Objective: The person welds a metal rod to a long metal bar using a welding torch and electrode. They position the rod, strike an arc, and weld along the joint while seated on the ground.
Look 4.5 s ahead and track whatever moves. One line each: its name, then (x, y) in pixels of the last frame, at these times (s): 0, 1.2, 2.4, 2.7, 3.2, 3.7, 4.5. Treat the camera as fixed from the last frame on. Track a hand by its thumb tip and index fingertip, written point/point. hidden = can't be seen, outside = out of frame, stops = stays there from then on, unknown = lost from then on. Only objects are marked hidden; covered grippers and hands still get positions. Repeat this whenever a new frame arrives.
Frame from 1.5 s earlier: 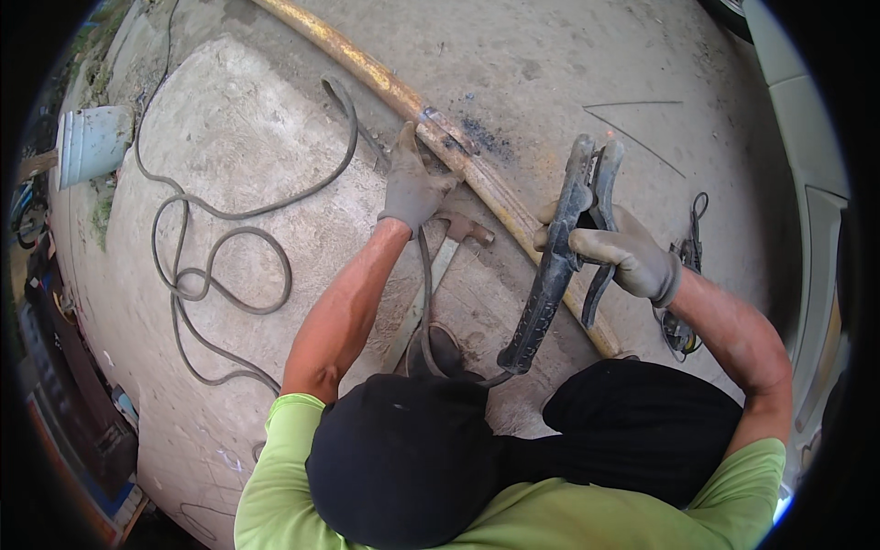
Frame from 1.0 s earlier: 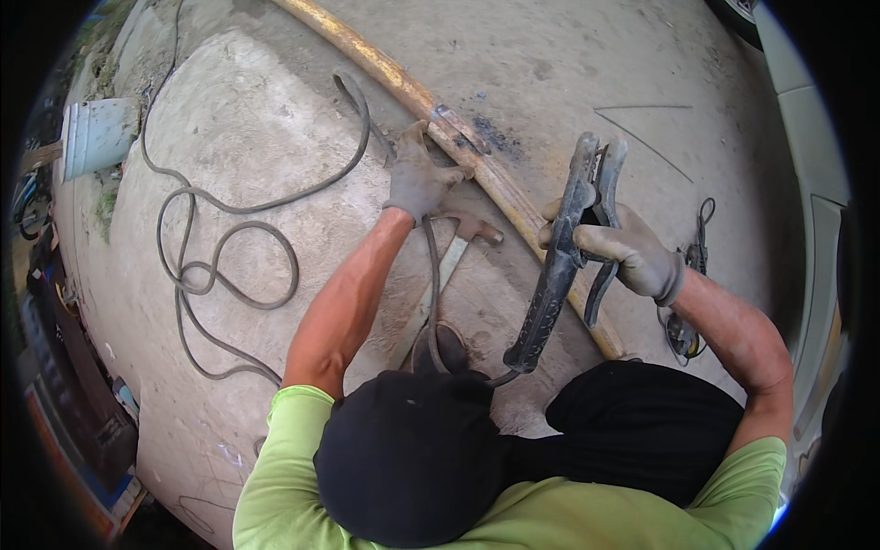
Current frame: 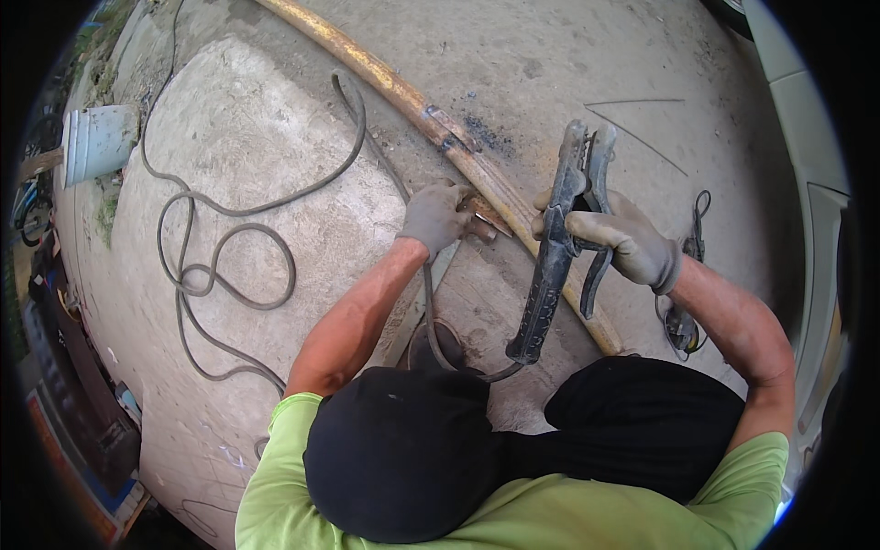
short rusty curved metal piece: (483, 213) (432, 159) (439, 152) (439, 152) (441, 152) (439, 152) (434, 163)
left hand: (470, 210)/(469, 192) (410, 142)/(405, 140) (426, 143)/(424, 140) (428, 142)/(432, 142) (432, 142)/(436, 145) (433, 146)/(440, 146) (418, 158)/(417, 168)

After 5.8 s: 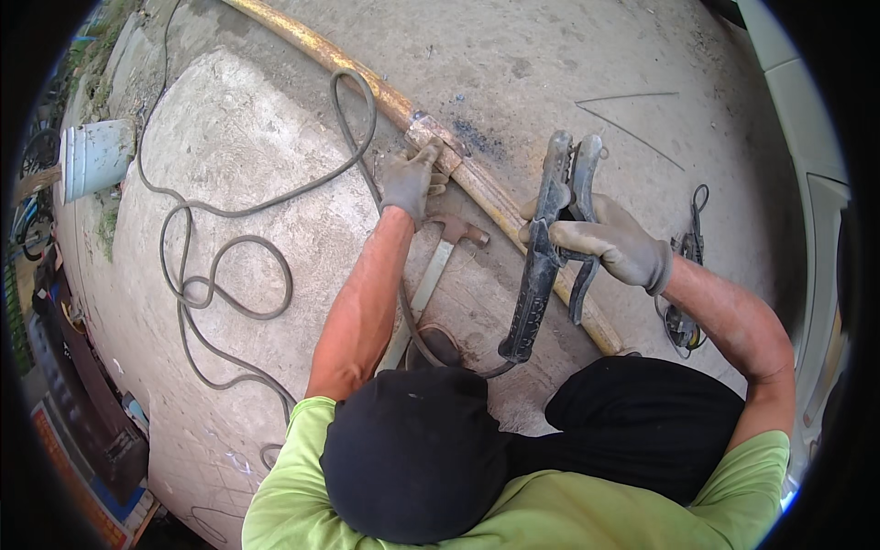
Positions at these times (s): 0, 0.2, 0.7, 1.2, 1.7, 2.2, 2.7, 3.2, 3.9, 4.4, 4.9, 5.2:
black electrode holder with welding rod and cable: (547, 243) (546, 244) (545, 243) (545, 243) (543, 243) (543, 244) (543, 245) (539, 244) (539, 245) (556, 234) (572, 238) (566, 232)
right hand: (547, 231)/(528, 218) (546, 232)/(528, 218) (546, 234)/(526, 220) (547, 236)/(530, 222) (548, 237)/(527, 223) (548, 238)/(527, 224) (548, 239)/(528, 226) (543, 238)/(523, 226) (542, 240)/(523, 227) (556, 231)/(535, 218) (577, 203)/(543, 217) (588, 146)/(526, 190)

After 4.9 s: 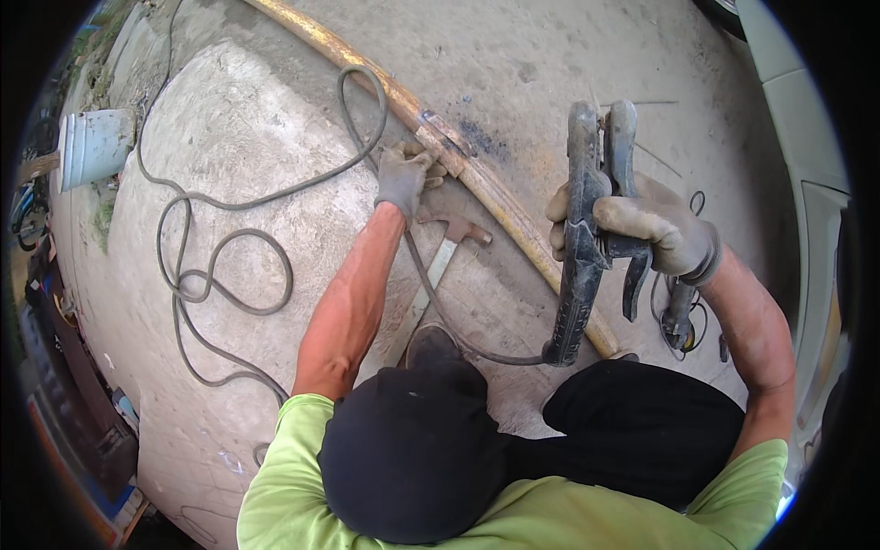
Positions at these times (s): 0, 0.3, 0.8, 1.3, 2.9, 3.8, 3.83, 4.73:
black electrode holder with welding rod and cable: (586, 234) (581, 227) (582, 257) (558, 256) (569, 246) (589, 221) (588, 220) (583, 228)
left hand: (435, 150)/(429, 149) (437, 148)/(426, 144) (436, 150)/(420, 139) (440, 151)/(425, 137) (450, 158)/(443, 154) (454, 179)/(439, 152) stops
right hand: (593, 199)/(557, 214) (605, 146)/(543, 187) (612, 194)/(555, 217) (582, 192)/(527, 216) (594, 189)/(540, 206) (627, 108)/(564, 154) (625, 107)/(563, 151) (608, 136)/(554, 186)

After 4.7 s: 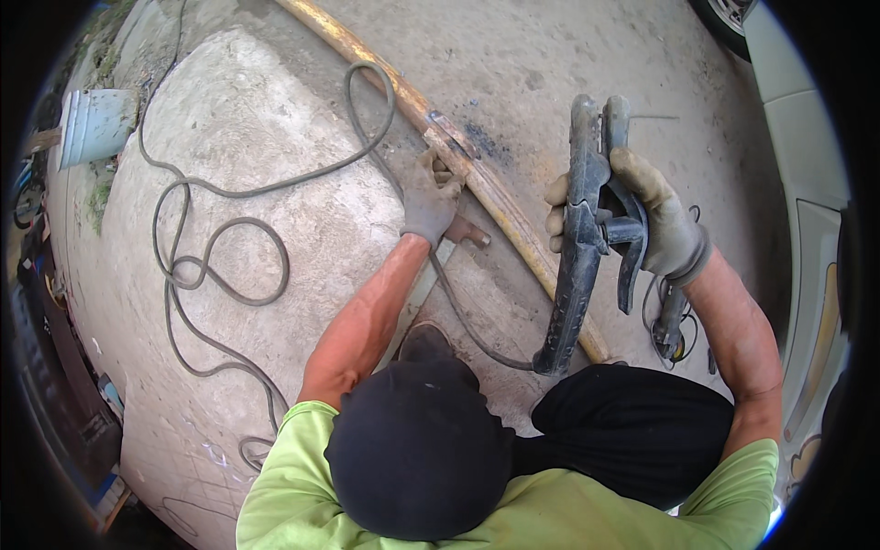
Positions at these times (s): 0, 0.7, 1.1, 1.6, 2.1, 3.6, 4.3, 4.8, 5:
black electrode holder with welding rod and cable: (584, 231) (580, 243) (563, 232) (569, 281) (568, 282) (682, 239) (675, 235) (679, 228) (689, 222)
right hand: (613, 145)/(559, 190) (608, 163)/(544, 207) (603, 124)/(520, 181) (641, 244)/(573, 201) (570, 305)/(526, 263) (637, 377)/(625, 347) (634, 372)/(620, 343) (639, 359)/(630, 321) (660, 335)/(644, 303)

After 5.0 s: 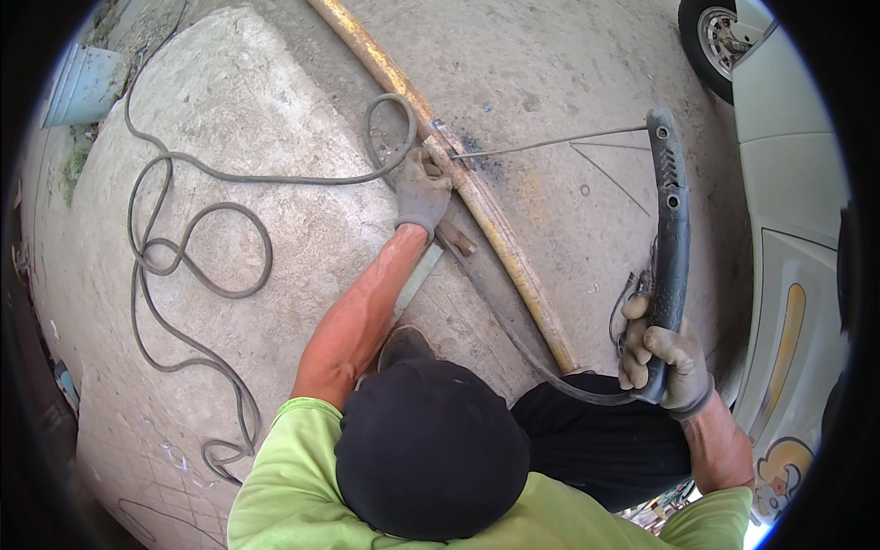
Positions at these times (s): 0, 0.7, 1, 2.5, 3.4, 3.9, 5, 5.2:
black electrode holder with welding rod and cable: (672, 241) (666, 240) (665, 242) (669, 258) (667, 233) (659, 231) (680, 224) (675, 225)
right hand: (646, 335)/(629, 309) (637, 348)/(626, 316) (636, 352)/(624, 320) (690, 278)/(659, 269) (639, 348)/(630, 314) (636, 346)/(626, 313) (658, 322)/(637, 295) (650, 326)/(633, 296)

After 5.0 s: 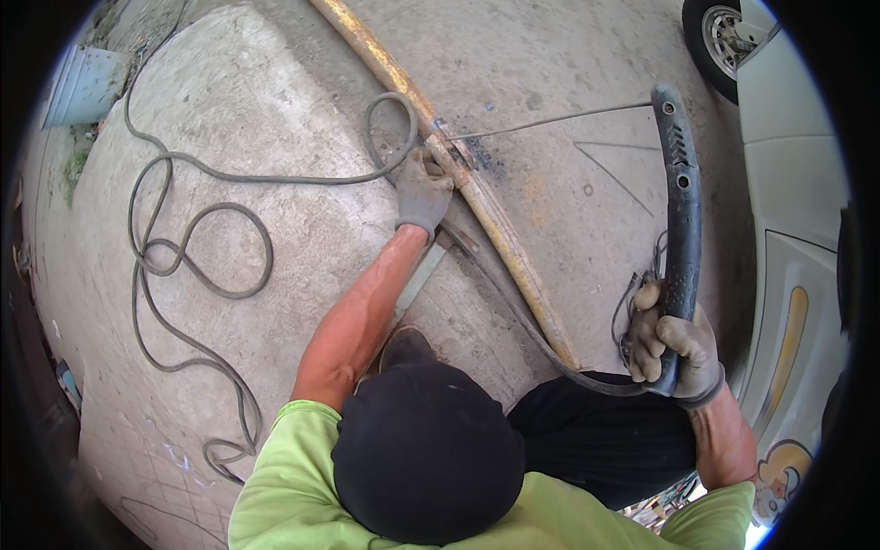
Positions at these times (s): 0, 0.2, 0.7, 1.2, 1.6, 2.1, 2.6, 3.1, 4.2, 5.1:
black electrode holder with welding rod and cable: (683, 227) (679, 228) (676, 229) (674, 229) (679, 228) (670, 230) (660, 232) (657, 230) (675, 226) (675, 228)
right hand: (660, 326)/(640, 298) (652, 330)/(636, 299) (653, 330)/(635, 301) (650, 331)/(635, 302) (655, 331)/(638, 300) (644, 340)/(633, 309) (636, 353)/(627, 319) (637, 349)/(628, 316) (649, 335)/(635, 303) (657, 333)/(638, 304)

